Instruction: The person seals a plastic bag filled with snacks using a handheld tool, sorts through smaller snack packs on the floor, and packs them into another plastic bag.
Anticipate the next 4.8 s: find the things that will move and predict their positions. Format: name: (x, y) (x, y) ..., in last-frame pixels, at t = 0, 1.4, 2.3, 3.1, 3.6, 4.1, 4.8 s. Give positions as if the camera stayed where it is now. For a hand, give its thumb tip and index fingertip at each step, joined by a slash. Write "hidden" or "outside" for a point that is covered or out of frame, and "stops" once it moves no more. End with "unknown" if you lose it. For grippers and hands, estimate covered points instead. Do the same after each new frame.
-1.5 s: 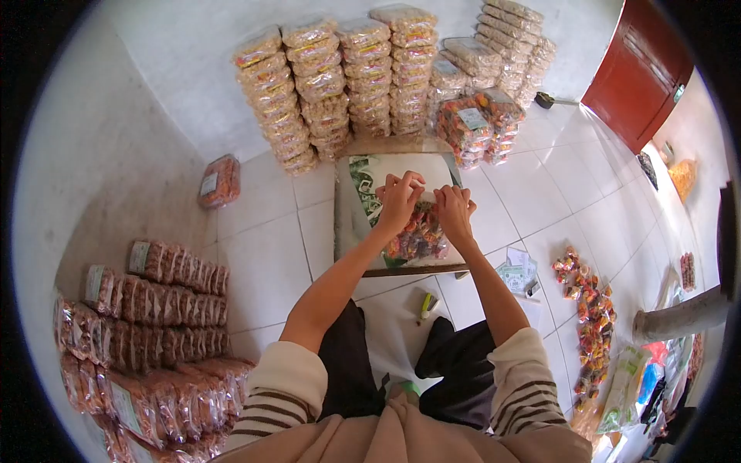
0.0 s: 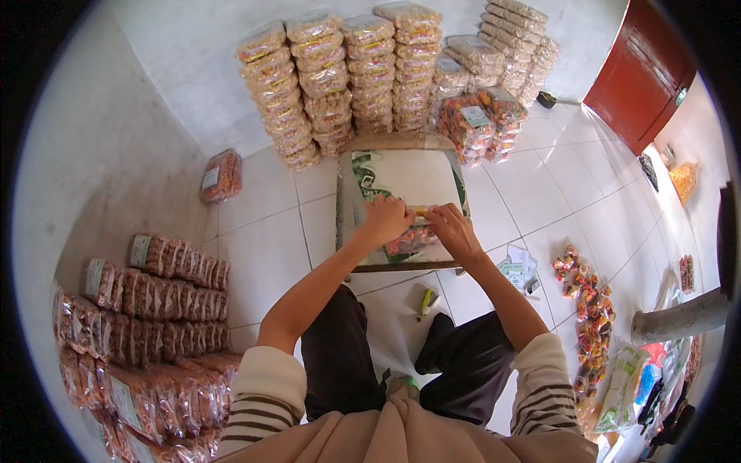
left hand: (412, 218)/(402, 215) (420, 223)/(409, 220) (419, 215)/(411, 215) (416, 230)/(421, 219) stops

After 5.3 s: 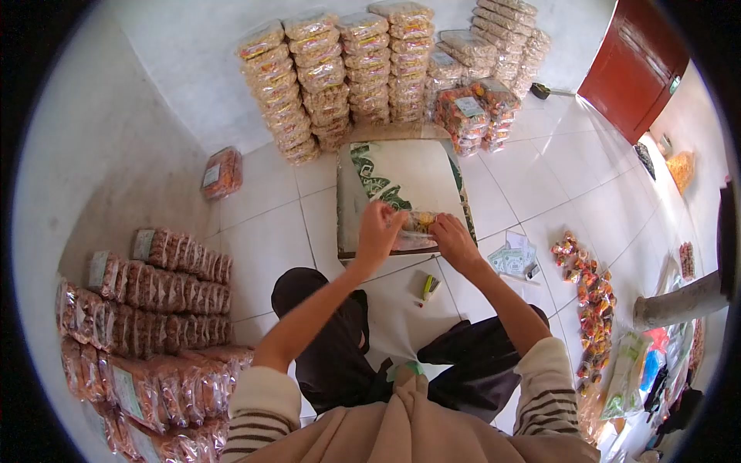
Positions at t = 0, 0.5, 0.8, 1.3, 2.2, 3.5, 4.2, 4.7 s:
clear bag of colorful snacks with label: (416, 230) (411, 232) (414, 213) (417, 210) (417, 206) stops
lime green stapler: (428, 286) (428, 286) (428, 286) (428, 286) (459, 271) (424, 248) (420, 250) (437, 258)
left hand: (413, 220)/(396, 215) (409, 250)/(412, 256) (415, 243)/(416, 244) (419, 242)/(418, 242) (417, 239)/(416, 240) (417, 238)/(415, 239) (421, 232)/(420, 238) (412, 240)/(413, 242)
right hand: (437, 237)/(434, 231) (429, 262)/(423, 252) (443, 253)/(445, 255) (445, 235)/(438, 245) (472, 266)/(460, 262) (429, 233)/(424, 236) (427, 234)/(422, 234) (445, 243)/(437, 248)

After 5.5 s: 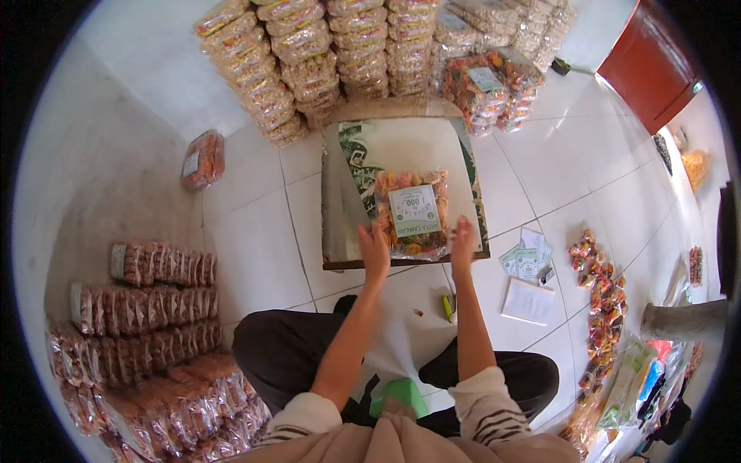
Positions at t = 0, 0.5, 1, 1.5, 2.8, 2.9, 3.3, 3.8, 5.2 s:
clear bag of colorful snacks with label: (413, 214) (439, 227) (521, 210) (442, 216) (456, 247) (455, 248) (441, 239) (437, 242) (444, 237)
left hand: (376, 223)/(354, 221) (417, 228)/(411, 220) (486, 185)/(491, 186) (420, 205)/(419, 203) (451, 200)/(448, 194) (453, 201)/(450, 194) (450, 198)/(446, 193) (449, 205)/(447, 200) (444, 194)/(444, 189)
right hand: (458, 221)/(459, 219) (461, 229)/(457, 219) (598, 227)/(553, 212) (460, 253)/(469, 237) (488, 217)/(488, 207) (487, 219)/(487, 210) (467, 211)/(468, 203) (464, 219)/(465, 212) (470, 204)/(474, 192)

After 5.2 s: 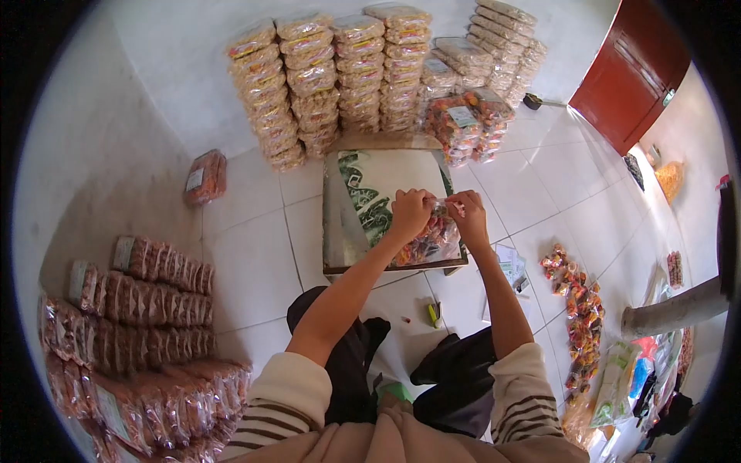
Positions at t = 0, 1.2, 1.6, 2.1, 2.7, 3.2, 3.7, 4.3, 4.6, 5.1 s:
left hand: (429, 201)/(429, 199) (436, 203)/(430, 199) (415, 194)/(410, 191) (430, 202)/(428, 197) (429, 201)/(425, 196) (426, 200)/(422, 195) (425, 208)/(425, 202) (426, 210)/(426, 203) (429, 210)/(430, 205) (429, 224)/(431, 214)
right hand: (449, 207)/(452, 198) (453, 205)/(457, 197) (453, 204)/(459, 198) (447, 207)/(448, 200) (445, 208)/(448, 197) (449, 209)/(453, 198) (445, 217)/(446, 210) (444, 219)/(443, 212) (440, 218)/(440, 210) (443, 219)/(444, 217)

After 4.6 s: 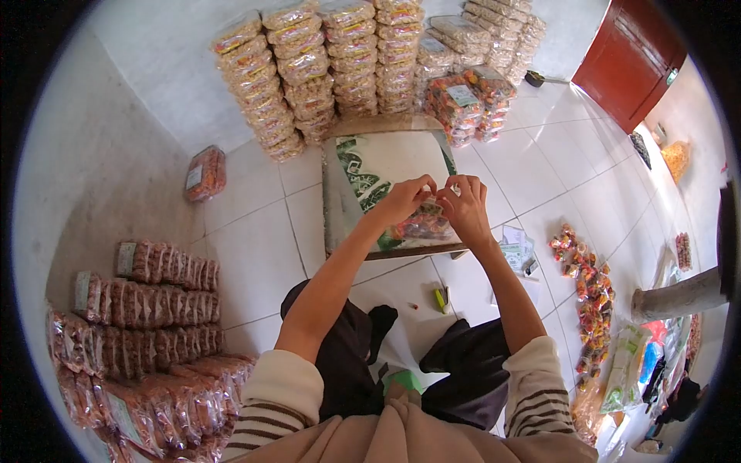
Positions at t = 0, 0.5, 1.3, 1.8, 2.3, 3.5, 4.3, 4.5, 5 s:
clear bag of colorful snacks with label: (425, 219) (433, 219) (433, 220) (429, 219) (422, 188) (410, 219) (414, 210) stops
lime green stapler: (441, 299) (441, 299) (441, 299) (441, 299) (441, 299) (439, 294) (429, 266) stops
left hand: (430, 195)/(430, 189) (430, 210)/(431, 199) (427, 205)/(432, 198) (431, 205)/(427, 201) (423, 189)/(421, 185) (412, 256)/(411, 257) (418, 245)/(418, 248) stops
right hand: (442, 202)/(442, 195) (445, 203)/(446, 201) (452, 207)/(452, 203) (449, 208)/(448, 203) (441, 188)/(441, 185) (434, 296)/(451, 290) (435, 248)/(423, 257) (433, 241)/(423, 250) (428, 242)/(425, 249)

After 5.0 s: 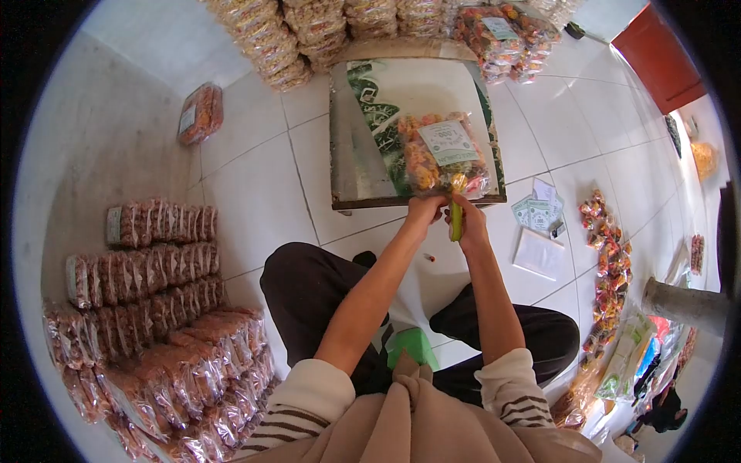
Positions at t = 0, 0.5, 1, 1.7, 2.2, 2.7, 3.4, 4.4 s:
clear bag of colorful snacks with label: (445, 154) (443, 153) (442, 151) (438, 155) (437, 156) (438, 159) (437, 147) (467, 144)
lime green stapler: (455, 219) (450, 218) (446, 214) (463, 251) (466, 254) (470, 259) stops
left hand: (446, 198)/(444, 203) (453, 186)/(452, 193) (438, 191)/(439, 192) (436, 197)/(432, 200) (436, 199)/(430, 202) (443, 203)/(432, 201) (435, 182)/(428, 190) (469, 144)/(450, 133)
right hand: (456, 193)/(451, 200) (455, 196)/(448, 196) (448, 193)/(444, 192) (461, 233)/(472, 245) (466, 215)/(475, 210) (450, 201)/(455, 201) (447, 240)/(451, 235) (501, 156)/(492, 162)

